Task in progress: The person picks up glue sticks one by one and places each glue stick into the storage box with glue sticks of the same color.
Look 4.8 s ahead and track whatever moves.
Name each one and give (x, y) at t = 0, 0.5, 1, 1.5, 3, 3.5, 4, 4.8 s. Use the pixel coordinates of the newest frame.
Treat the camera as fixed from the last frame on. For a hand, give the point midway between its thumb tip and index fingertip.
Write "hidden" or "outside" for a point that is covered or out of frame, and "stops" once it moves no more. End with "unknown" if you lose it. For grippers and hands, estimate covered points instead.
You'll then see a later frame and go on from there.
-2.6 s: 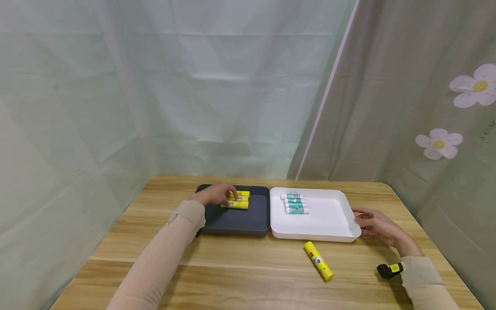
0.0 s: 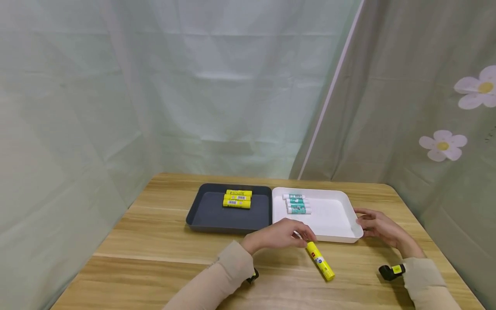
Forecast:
yellow glue stick: (320, 261) (320, 261) (320, 262) (320, 264) (321, 267) (315, 254) (303, 237) (275, 209)
left hand: (303, 245) (311, 254) (312, 259) (309, 262) (309, 267) (304, 255) (290, 238) (262, 210)

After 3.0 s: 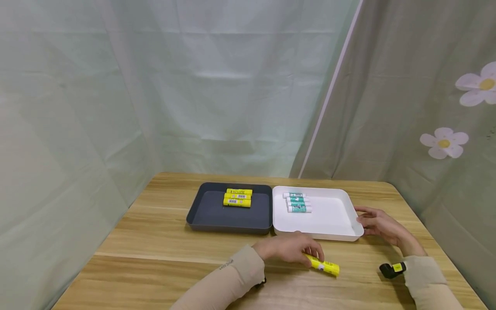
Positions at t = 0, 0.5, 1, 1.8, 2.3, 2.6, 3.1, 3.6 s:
yellow glue stick: (321, 265) (315, 252) (303, 236) (275, 208) (252, 203) (244, 203) (238, 203) (238, 207)
left hand: (309, 266) (304, 253) (290, 237) (262, 208) (241, 203) (233, 203) (228, 203) (227, 207)

